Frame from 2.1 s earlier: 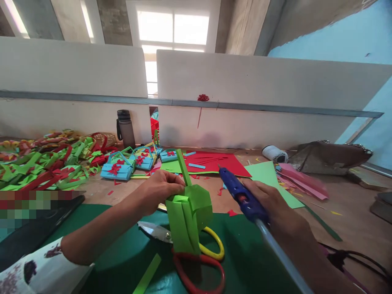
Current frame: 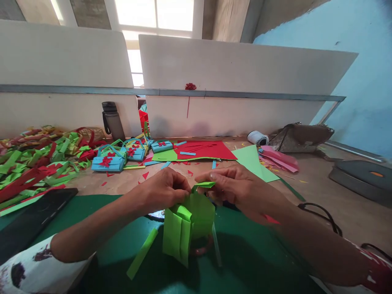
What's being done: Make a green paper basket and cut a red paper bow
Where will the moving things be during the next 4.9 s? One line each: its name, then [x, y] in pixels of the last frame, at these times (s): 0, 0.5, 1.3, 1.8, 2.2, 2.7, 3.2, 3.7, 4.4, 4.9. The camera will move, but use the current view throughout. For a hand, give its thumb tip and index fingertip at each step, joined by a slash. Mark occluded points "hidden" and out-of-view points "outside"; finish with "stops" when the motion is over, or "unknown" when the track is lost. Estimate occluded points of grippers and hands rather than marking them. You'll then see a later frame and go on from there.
green paper basket: [187, 225] [187, 224] [186, 221] [186, 221] [186, 220] [186, 220] [187, 221] [187, 222] [194, 201] [198, 201]
left hand: [189, 199]/[191, 204] [189, 199]/[189, 203] [190, 198]/[199, 203] [192, 197]/[200, 201] [192, 198]/[200, 202] [194, 196]/[197, 202] [194, 195]/[193, 201] [194, 197]/[190, 200] [197, 182]/[198, 189] [198, 184]/[200, 191]
right hand: [203, 175]/[195, 186] [206, 196]/[197, 175] [202, 189]/[196, 170] [202, 188]/[195, 168] [202, 189]/[195, 168] [201, 189]/[192, 167] [200, 187]/[194, 162] [202, 190]/[192, 162] [202, 184]/[201, 186] [203, 182]/[203, 189]

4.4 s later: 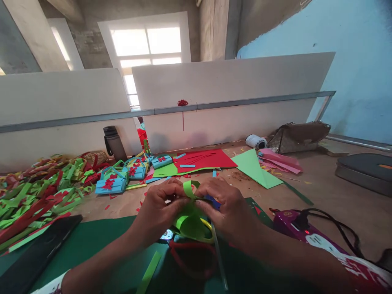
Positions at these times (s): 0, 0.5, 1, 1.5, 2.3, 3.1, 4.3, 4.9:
green paper basket: [190, 219] [194, 219] [191, 230] [196, 223] [194, 221] [167, 185] [171, 167] [165, 162]
yellow craft knife: hidden hidden hidden hidden hidden [166, 211] [165, 212] [181, 192]
left hand: [191, 199]/[192, 206] [193, 200]/[195, 208] [193, 207]/[196, 210] [195, 204]/[196, 211] [193, 201]/[193, 210] [162, 175]/[157, 177] [166, 158]/[161, 161] [159, 156]/[154, 157]
right hand: [197, 200]/[196, 202] [198, 197]/[198, 205] [201, 201]/[201, 210] [204, 197]/[202, 208] [202, 197]/[199, 206] [196, 249]/[192, 242] [189, 209]/[190, 201] [192, 216]/[194, 210]

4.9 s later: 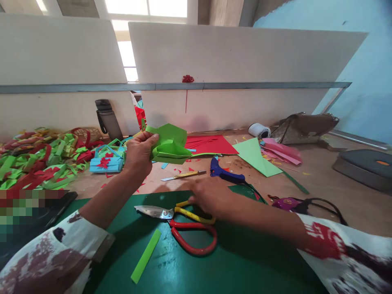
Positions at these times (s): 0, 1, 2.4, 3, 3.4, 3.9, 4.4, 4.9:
green paper basket: [169, 143] [163, 137] [175, 168] [194, 188] [194, 197] [187, 197] [194, 215] [200, 222]
scissors with red and yellow handles: [176, 216] [215, 165] [221, 164] stops
left hand: [163, 135]/[156, 136] [154, 128]/[150, 129] [165, 155]/[158, 156] [185, 177]/[180, 173] [184, 189]/[185, 186] [180, 188]/[180, 182] [185, 200]/[190, 199] [196, 199]/[198, 197]
right hand: [193, 198]/[195, 193] [225, 177]/[224, 172] [209, 158]/[207, 156] [207, 178]/[208, 183] [206, 180]/[203, 178] [203, 202]/[197, 178] [209, 175]/[203, 174] [208, 182]/[202, 179]

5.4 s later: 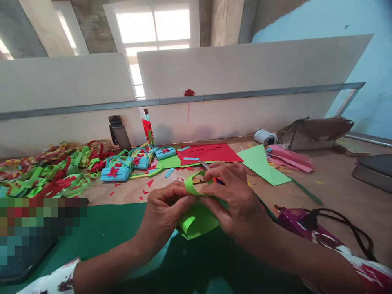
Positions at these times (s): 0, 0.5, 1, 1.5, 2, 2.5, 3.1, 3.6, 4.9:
green paper basket: [197, 216] [197, 219] [198, 218] [198, 223] [199, 216] [196, 207] [198, 221] [196, 211] [195, 216]
left hand: [194, 197]/[196, 198] [189, 197]/[196, 192] [191, 196]/[194, 199] [190, 198]/[194, 206] [190, 191]/[193, 200] [191, 189]/[194, 196] [189, 191]/[189, 203] [192, 187]/[189, 195] [191, 188]/[192, 198]
right hand: [204, 193]/[196, 194] [198, 195]/[194, 200] [199, 193]/[198, 203] [202, 192]/[194, 197] [199, 187]/[195, 195] [203, 184]/[195, 194] [203, 187]/[204, 199] [204, 182]/[206, 195] [208, 191]/[200, 197]

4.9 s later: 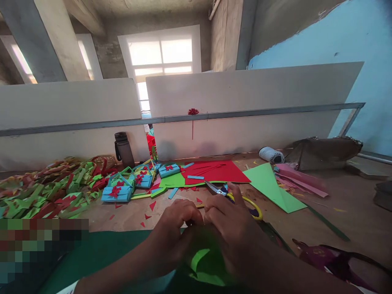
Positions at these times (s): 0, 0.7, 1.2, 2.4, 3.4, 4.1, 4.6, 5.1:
green paper basket: [205, 259] [205, 252] [200, 219] [202, 228] [218, 249] [219, 256] [217, 261] [217, 261]
left hand: [199, 222]/[200, 234] [203, 224]/[202, 237] [180, 202]/[181, 209] [181, 211]/[183, 217] [205, 227]/[203, 240] [208, 226]/[211, 242] [206, 226]/[211, 234] [209, 221]/[206, 240]
right hand: [218, 225]/[209, 233] [213, 220]/[207, 232] [238, 201]/[227, 193] [228, 212]/[230, 224] [219, 220]/[219, 226] [224, 226]/[203, 223] [224, 233]/[205, 229] [222, 232]/[204, 226]

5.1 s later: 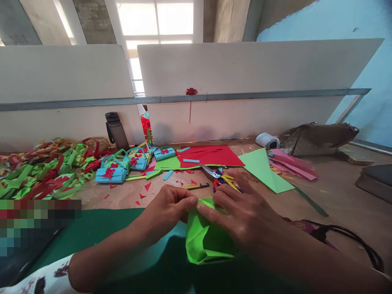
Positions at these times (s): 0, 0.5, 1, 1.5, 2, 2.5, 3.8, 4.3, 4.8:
green paper basket: [208, 234] [205, 205] [214, 212] [215, 218] [211, 208] [208, 205] [205, 215] [207, 217] [211, 214]
left hand: [203, 199]/[199, 216] [183, 180]/[188, 189] [193, 190]/[198, 196] [192, 192]/[193, 209] [186, 185]/[190, 194] [184, 183]/[187, 194] [185, 194]/[196, 196] [187, 190]/[190, 201] [191, 198]/[191, 202]
right hand: [216, 209]/[197, 204] [235, 191]/[220, 173] [233, 199]/[211, 182] [234, 203]/[207, 185] [238, 190]/[221, 176] [236, 189]/[219, 184] [221, 197]/[222, 206] [223, 195]/[231, 208] [227, 195]/[224, 204]

